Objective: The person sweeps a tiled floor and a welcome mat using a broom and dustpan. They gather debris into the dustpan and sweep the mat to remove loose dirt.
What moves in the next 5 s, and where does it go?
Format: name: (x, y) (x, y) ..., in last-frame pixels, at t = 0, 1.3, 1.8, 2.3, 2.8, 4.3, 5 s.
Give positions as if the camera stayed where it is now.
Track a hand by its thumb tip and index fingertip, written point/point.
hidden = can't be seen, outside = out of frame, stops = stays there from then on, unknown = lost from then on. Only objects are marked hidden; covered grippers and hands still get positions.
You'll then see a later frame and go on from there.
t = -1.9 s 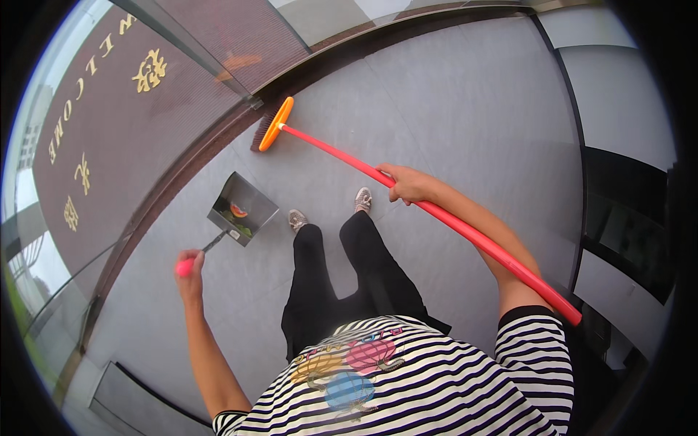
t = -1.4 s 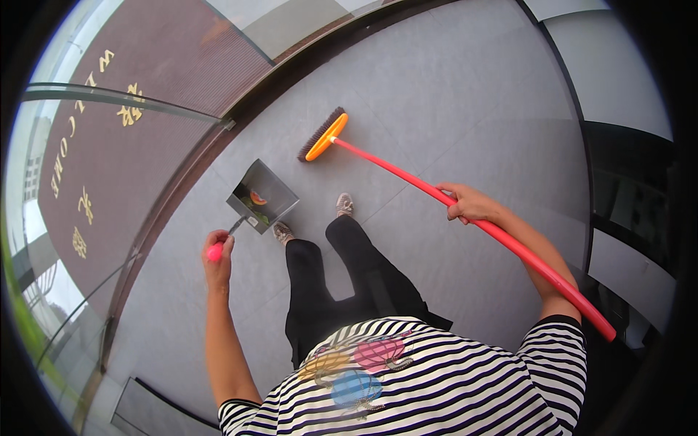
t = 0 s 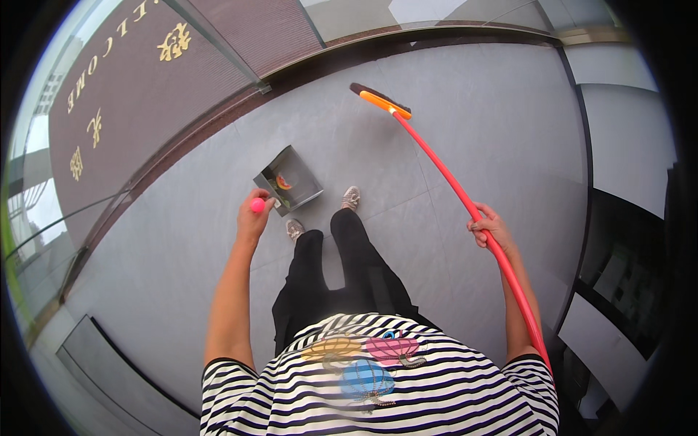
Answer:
red-handled broom with orange head: (449, 179) (341, 156) (218, 254) (232, 177) (162, 284) (137, 262) (103, 271)
grey dustpan with pink-tipped handle: (288, 182) (196, 248) (180, 269) (163, 295) (158, 290) (146, 329) (143, 317)
left hand: (270, 201)/(264, 196) (200, 264)/(196, 263) (181, 277)/(178, 276) (167, 305)/(166, 305) (159, 304)/(159, 303) (148, 339)/(148, 338) (146, 342)/(146, 341)
right hand: (472, 227)/(468, 207) (375, 176)/(369, 163) (274, 286)/(262, 269) (254, 193)/(253, 182) (174, 287)/(175, 280) (147, 278)/(146, 268) (107, 275)/(108, 267)

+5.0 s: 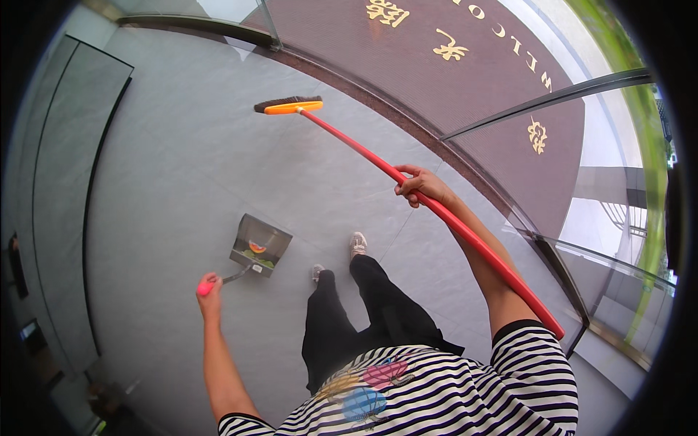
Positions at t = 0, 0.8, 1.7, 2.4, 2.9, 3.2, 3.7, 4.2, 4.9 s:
red-handled broom with orange head: (376, 160) (259, 299) (253, 313) (353, 235) (213, 237) (278, 133) (368, 119) (370, 164) (421, 333)
grey dustpan with pink-tipped handle: (260, 245) (212, 233) (212, 234) (187, 247) (182, 243) (187, 242) (195, 238) (197, 236) (224, 170)
left hand: (219, 279)/(215, 274) (173, 254)/(172, 249) (168, 254)/(168, 249) (169, 270)/(168, 271) (174, 261)/(174, 264) (176, 265)/(170, 266) (172, 283)/(167, 294) (158, 273)/(159, 273) (156, 191)/(157, 194)
right hand: (404, 192)/(393, 174) (299, 348)/(292, 324) (289, 362)/(283, 338) (373, 280)/(374, 261) (245, 270)/(244, 255) (301, 152)/(303, 147) (349, 107)/(348, 111) (372, 181)/(375, 183) (420, 344)/(418, 342)

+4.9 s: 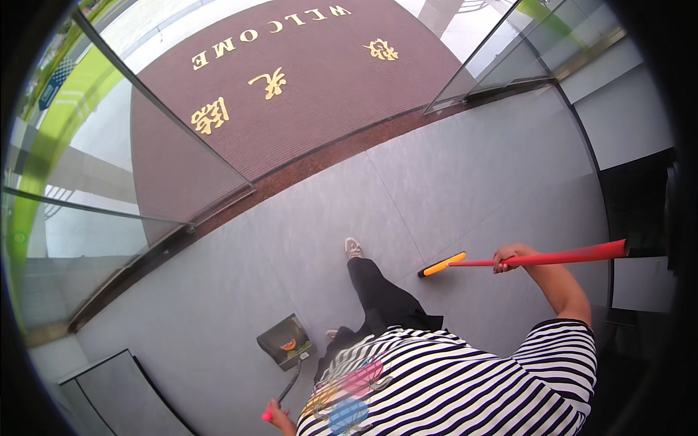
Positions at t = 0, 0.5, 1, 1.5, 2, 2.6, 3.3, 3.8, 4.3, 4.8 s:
red-handled broom with orange head: (493, 263) (378, 85) (463, 50) (481, 18) outside outside outside outside outside (66, 42)
grey dustpan with pink-tipped handle: (286, 342) (264, 215) (280, 75) (316, 12) outside outside outside outside outside outside
left hand: (275, 403)/(276, 403) (210, 297)/(209, 303) (216, 87)/(214, 96) outside outside outside outside outside outside outside
right hand: (501, 268)/(498, 268) (395, 95)/(388, 95) (479, 52)/(477, 60) (488, 15)/(490, 24) outside outside outside outside outside unknown

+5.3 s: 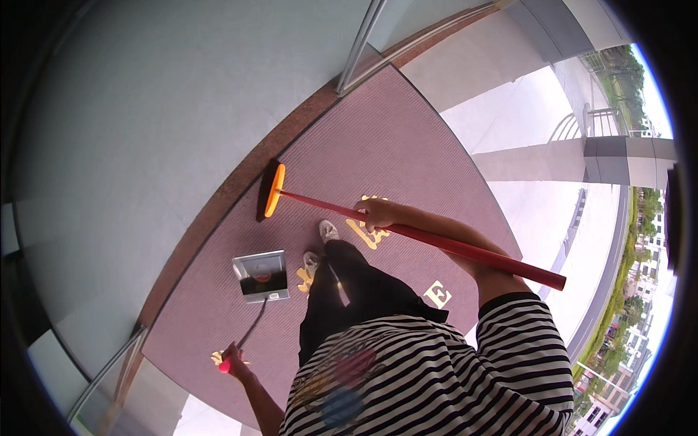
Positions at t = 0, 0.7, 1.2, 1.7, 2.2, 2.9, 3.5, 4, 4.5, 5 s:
red-handled broom with orange head: (344, 211) (383, 139) (476, 91) (496, 85) (472, 66) (448, 94) (495, 90) (452, 117) (467, 124) (489, 108)
grey dustpan with pink-tipped handle: (261, 277) (289, 236) (341, 181) (369, 139) (367, 112) (367, 94) (361, 114) (354, 120) (356, 125) (362, 147)
left hand: (230, 343)/(231, 344) (250, 303)/(248, 308) (309, 244)/(306, 245) (341, 172)/(338, 173) (340, 131)/(338, 131) (353, 96)/(348, 100) (339, 127)/(335, 128) (344, 131)/(338, 134) (347, 133)/(342, 136) (335, 166)/(332, 167)
right hand: (376, 232)/(358, 214) (415, 155)/(394, 145) (493, 104)/(484, 97) (512, 99)/(504, 95) (484, 72)/(478, 73) (489, 106)/(474, 108) (506, 101)/(502, 102) (509, 136)/(492, 135) (496, 137)/(487, 134) (525, 132)/(512, 124)

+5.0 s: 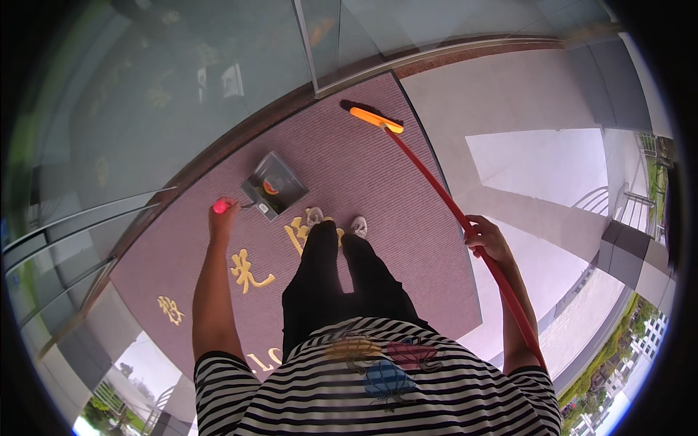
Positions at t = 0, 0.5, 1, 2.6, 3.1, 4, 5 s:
red-handled broom with orange head: (440, 189) (345, 232) (425, 174) (379, 312) (472, 233) (478, 264) (491, 306)
grey dustpan with pink-tipped handle: (274, 185) (255, 205) (242, 209) (292, 258) (287, 266) (289, 283) (325, 313)
left hand: (236, 204)/(234, 204) (224, 224)/(222, 225) (213, 236)/(211, 237) (262, 288)/(259, 286) (265, 300)/(260, 297) (273, 317)/(269, 314) (296, 348)/(293, 345)
right hand: (469, 242)/(464, 220) (383, 269)/(378, 249) (444, 218)/(443, 201) (418, 341)/(407, 327) (479, 264)/(478, 248) (484, 294)/(486, 281) (494, 330)/(495, 316)

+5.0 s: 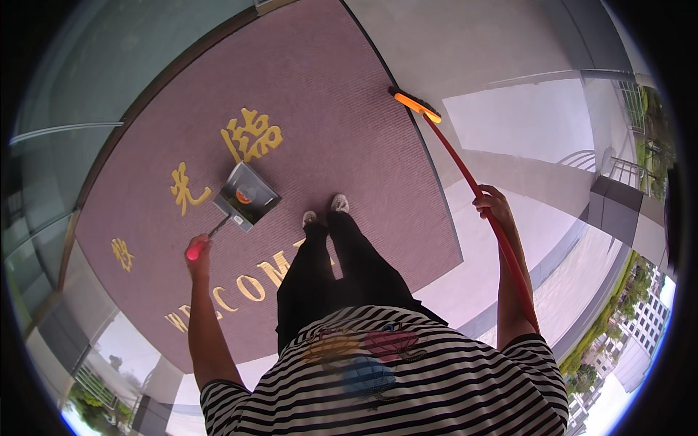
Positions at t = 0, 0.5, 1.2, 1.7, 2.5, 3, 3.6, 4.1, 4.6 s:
red-handled broom with orange head: (464, 170) (334, 269) (324, 266) (425, 235) (386, 308) (466, 251) (404, 310) (400, 319) (463, 321)
grey dustpan with pink-tipped handle: (246, 196) (254, 216) (248, 228) (261, 233) (302, 266) (296, 278) (300, 286) (310, 294) (334, 310)
left hand: (210, 243)/(206, 239) (228, 250)/(224, 246) (231, 255)/(227, 252) (239, 276)/(236, 274) (277, 295)/(273, 294) (277, 306)/(273, 304) (276, 316)/(272, 313) (289, 320)/(285, 317) (308, 348)/(305, 345)
right hand: (476, 204)/(474, 190) (386, 302)/(373, 284) (368, 301)/(358, 282) (459, 286)/(451, 277) (422, 331)/(412, 323) (474, 282)/(472, 272) (436, 348)/(427, 332) (426, 344)/(419, 333) (474, 351)/(471, 336)

